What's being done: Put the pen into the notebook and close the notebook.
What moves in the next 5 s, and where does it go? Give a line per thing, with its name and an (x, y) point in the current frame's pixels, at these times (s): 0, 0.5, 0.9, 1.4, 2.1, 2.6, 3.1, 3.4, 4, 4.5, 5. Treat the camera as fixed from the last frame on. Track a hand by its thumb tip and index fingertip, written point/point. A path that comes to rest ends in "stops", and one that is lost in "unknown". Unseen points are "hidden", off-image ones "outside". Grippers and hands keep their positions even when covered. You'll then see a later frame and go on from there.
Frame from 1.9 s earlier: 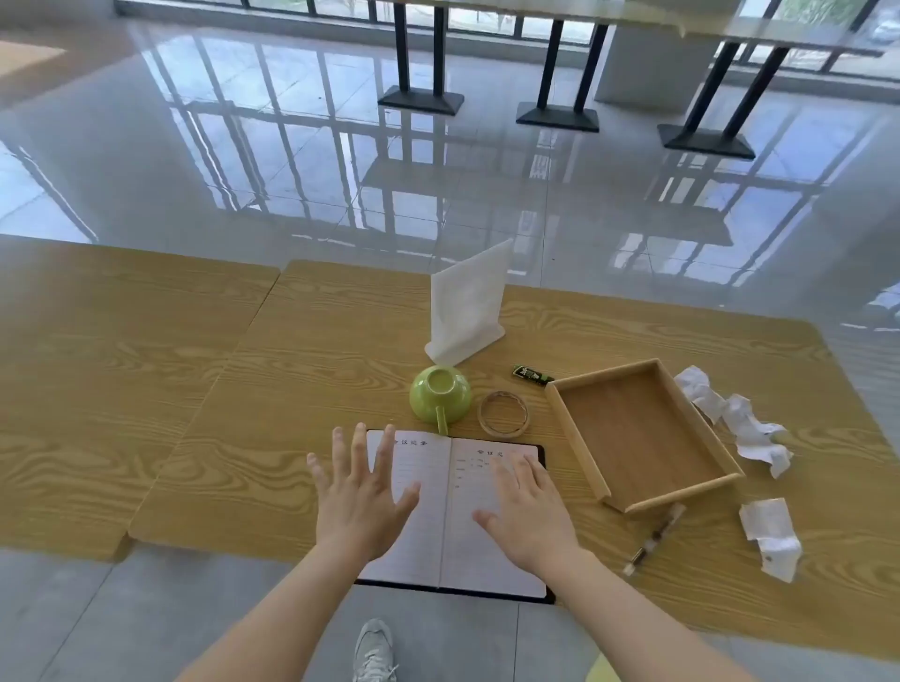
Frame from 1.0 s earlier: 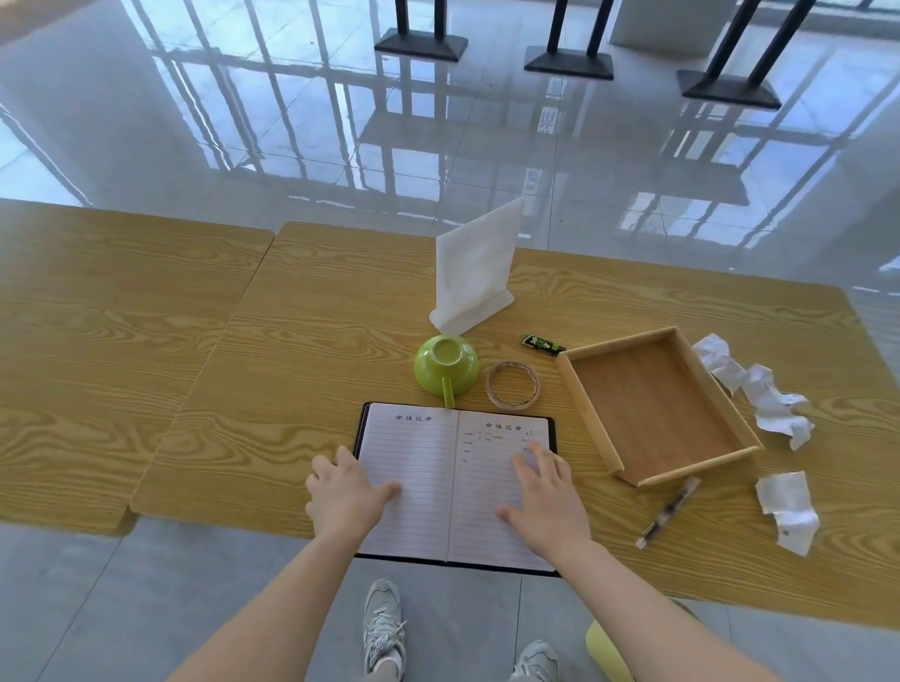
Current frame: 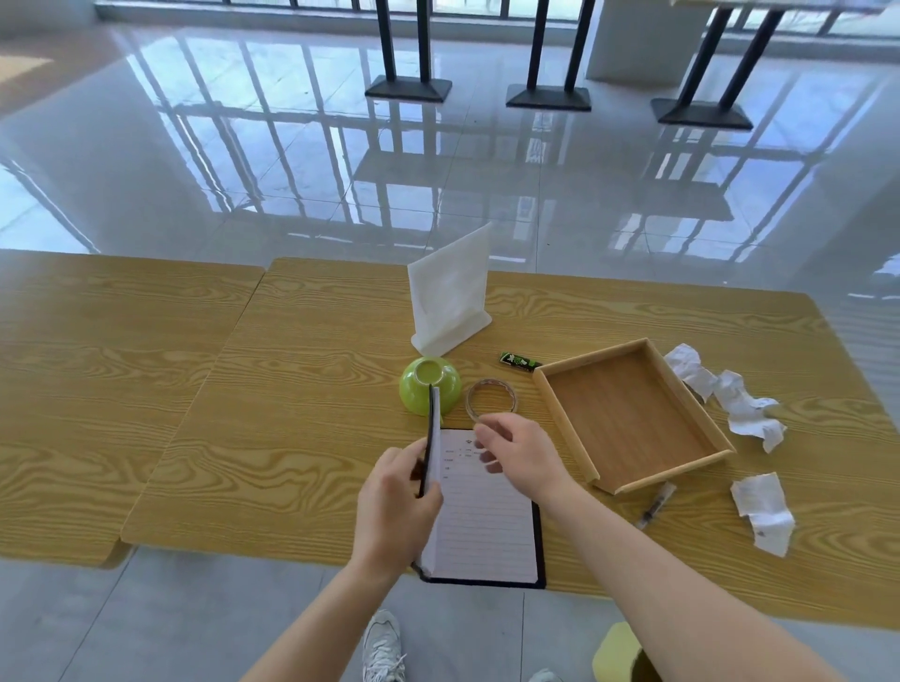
black notebook: (471, 503) (490, 488) (489, 505) (491, 508) (491, 506) (492, 507) (491, 508) (491, 505) (500, 505) (477, 504) (501, 507)
pen: (655, 506) (655, 506) (655, 506) (655, 506) (644, 520) (665, 533) (677, 524) (654, 512) (531, 500) (457, 505) hidden
left hand: (436, 481)/(435, 435) (514, 503)/(510, 455) (540, 529)/(530, 487) (507, 541)/(505, 495) (528, 538)/(513, 487) (541, 522)/(511, 489) (546, 512)/(509, 461) (530, 500)/(514, 474) (455, 471)/(471, 475) (430, 473)/(447, 476) (482, 478)/(491, 451)
right hand: (478, 427)/(479, 418) (501, 434)/(503, 407) (531, 458)/(530, 436) (532, 476)/(535, 447) (646, 503)/(666, 512) (667, 518)/(678, 521) (680, 513)/(688, 513) (655, 502)/(663, 500) (534, 482)/(535, 477) (465, 490)/(454, 481) (518, 482)/(506, 473)

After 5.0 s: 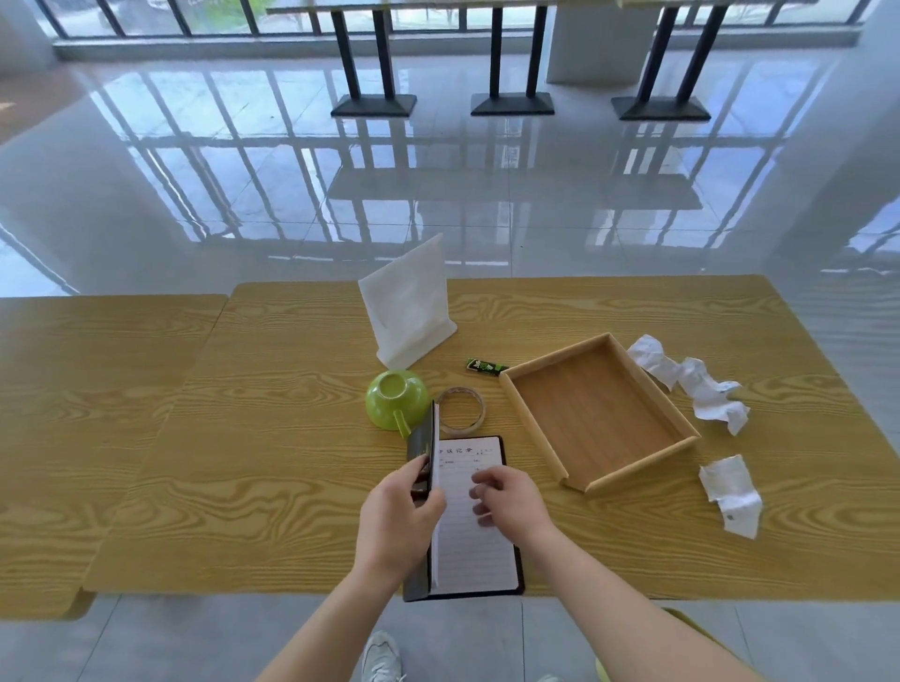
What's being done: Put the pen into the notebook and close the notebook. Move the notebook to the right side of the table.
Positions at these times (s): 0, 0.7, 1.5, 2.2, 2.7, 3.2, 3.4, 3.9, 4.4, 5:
black notebook: (461, 516) (467, 508) (466, 509) (472, 513) (519, 489) (613, 477) (617, 463) (598, 408) (685, 384) (843, 414)
left hand: (441, 489)/(449, 460) (485, 524)/(475, 485) (474, 531)/(461, 492) (467, 548)/(451, 503) (502, 501)/(474, 451) (592, 483)/(564, 428) (598, 465)/(574, 411) (580, 410)/(570, 360) (666, 385)/(655, 339) (820, 428)/(802, 376)
right hand: (485, 488)/(473, 480) (504, 463)/(501, 437) (497, 501)/(513, 483) (504, 506)/(508, 491) (549, 479)/(556, 463) (646, 468)/(651, 452) (652, 457)/(659, 442) (636, 413)/(643, 408) (722, 395)/(723, 389) (870, 424)/(868, 415)

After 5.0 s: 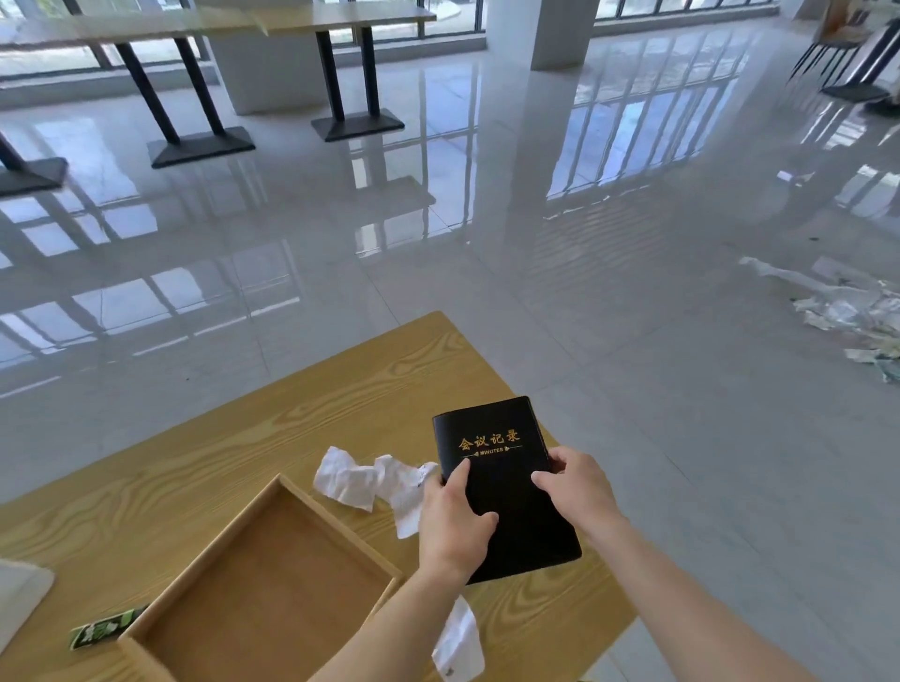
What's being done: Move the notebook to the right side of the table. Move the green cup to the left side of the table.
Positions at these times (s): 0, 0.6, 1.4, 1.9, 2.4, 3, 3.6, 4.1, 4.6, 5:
black notebook: (503, 487) (510, 487) (484, 449) (469, 421) (458, 401) (457, 397) (463, 388) stops
left hand: (493, 510)/(465, 451) (517, 549)/(507, 483) (520, 514)/(504, 457) (510, 474)/(491, 424) (499, 451)/(479, 404) (489, 432)/(476, 397) (425, 446)/(405, 402) (276, 532)/(235, 481) outside outside
right hand: (534, 472)/(530, 462) (540, 478)/(551, 438) (525, 471)/(504, 437) (511, 436)/(487, 408) (497, 412)/(476, 389) (496, 410)/(479, 389) (441, 426)/(434, 393) (289, 495)/(279, 450) outside/(15, 630) outside

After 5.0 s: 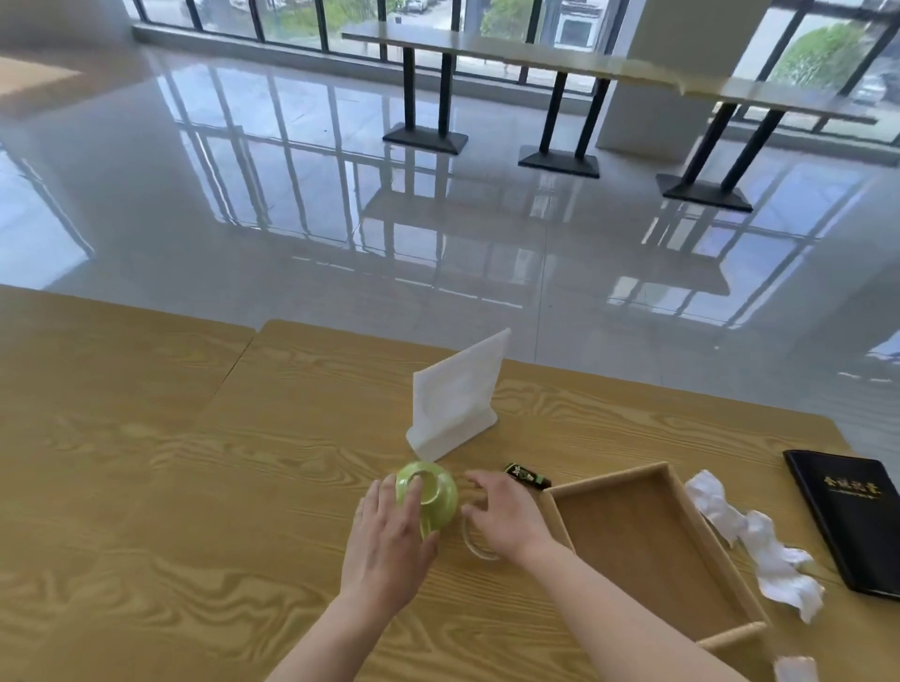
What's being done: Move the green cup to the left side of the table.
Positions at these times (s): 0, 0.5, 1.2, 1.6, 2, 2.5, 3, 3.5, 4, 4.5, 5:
green cup: (426, 495) (427, 489) (430, 485) (421, 510) (413, 531) (409, 535) (324, 546) (231, 537) (172, 529) (126, 549) (122, 551)
left hand: (438, 532)/(416, 473) (446, 527)/(408, 461) (416, 490)/(430, 499) (356, 508)/(378, 516) (376, 555)/(376, 541) (377, 570)/(377, 547) (290, 590)/(287, 569) (201, 589)/(192, 579) (140, 583)/(131, 574) (98, 608)/(83, 603) (99, 609)/(73, 602)
right hand: (463, 508)/(465, 471) (444, 499)/(439, 467) (450, 475)/(441, 446) (450, 489)/(435, 484) (445, 505)/(429, 504) (442, 523)/(441, 513) (367, 547)/(357, 521) (292, 578)/(303, 504) (266, 592)/(272, 511) stops

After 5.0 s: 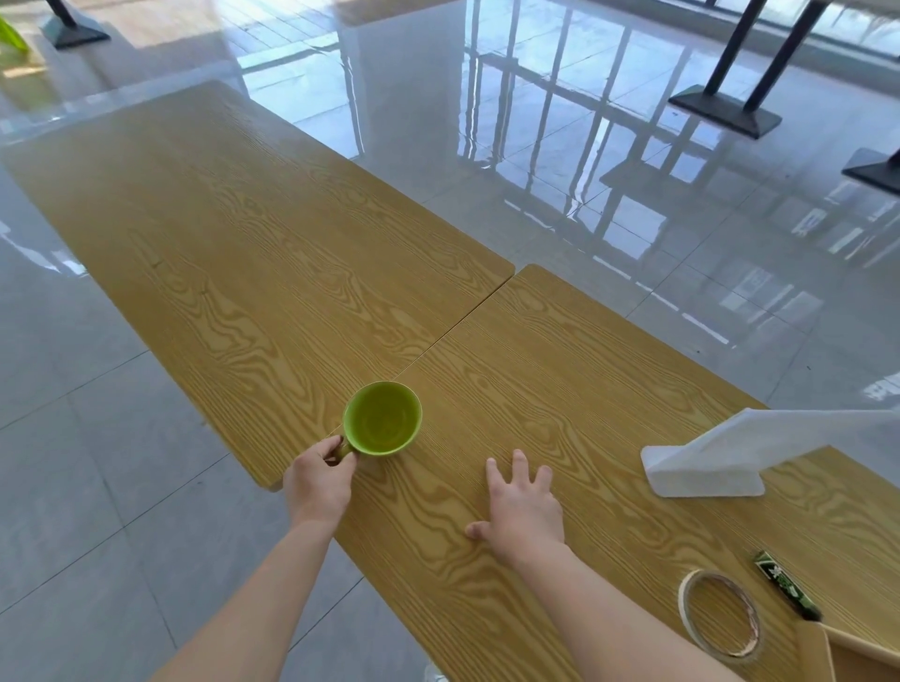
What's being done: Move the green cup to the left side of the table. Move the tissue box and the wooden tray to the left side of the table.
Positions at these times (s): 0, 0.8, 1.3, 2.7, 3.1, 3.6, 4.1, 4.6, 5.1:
white plastic sign stand: (752, 447) (752, 447) (752, 447) (720, 484) (694, 461) (647, 414) (602, 357) (578, 324) (586, 321)
wooden tray: (852, 657) (852, 657) (852, 657) outside (789, 674) (733, 586) (685, 516) (672, 488) (668, 488)
roll of clear tape: (720, 614) (720, 614) (720, 614) (720, 614) (674, 549) (635, 497) (595, 438) (579, 409) (576, 410)
green and black battery pack: (786, 585) (786, 585) (786, 585) (767, 549) (736, 508) (685, 452) (640, 402) (620, 381) (618, 383)
left hand: (353, 453)/(337, 435) (464, 535)/(453, 503) (633, 516)/(627, 471) (702, 478)/(720, 462) (673, 454)/(689, 441) (625, 414)/(633, 396) (581, 356)/(589, 341) (556, 319)/(562, 303) (563, 295)/(574, 298)
right hand: (468, 524)/(493, 453) (537, 529)/(550, 492) (800, 672)/(806, 641) outside outside (729, 661)/(683, 622) (685, 572)/(645, 547) (650, 524)/(618, 500) (624, 506)/(624, 477)

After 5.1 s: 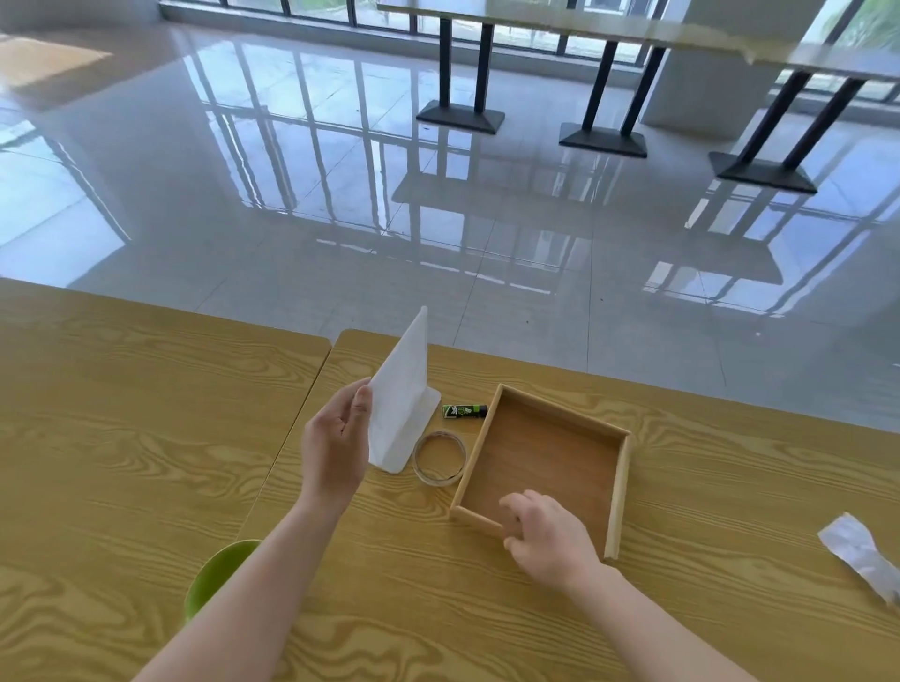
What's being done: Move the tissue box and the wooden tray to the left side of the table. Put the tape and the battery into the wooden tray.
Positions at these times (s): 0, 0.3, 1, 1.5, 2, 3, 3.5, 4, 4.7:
white plastic sign stand: (401, 392) (400, 391) (358, 365) (326, 346) stops
roll of clear tape: (440, 458) (440, 458) (440, 458) (440, 458) (440, 458) (440, 458) (440, 458) (443, 457) (443, 438)
green and black battery pack: (465, 411) (465, 411) (465, 411) (465, 411) (465, 411) (465, 411) (465, 411) (457, 412) (484, 379)
left hand: (362, 388)/(377, 380) (361, 390)/(382, 389) (321, 370)/(333, 356) (282, 343)/(295, 333) (279, 335)/(290, 327) (275, 328)/(287, 321) (367, 430)/(357, 407) (443, 476)/(430, 413) (453, 459)/(425, 399)
right hand: (509, 536)/(499, 506) (436, 345)/(449, 333) (359, 299)/(364, 306) (327, 279)/(332, 287) (319, 273)/(322, 281) (318, 262)/(337, 265) (434, 373)/(440, 364) (464, 407)/(462, 400) (485, 380)/(486, 376)

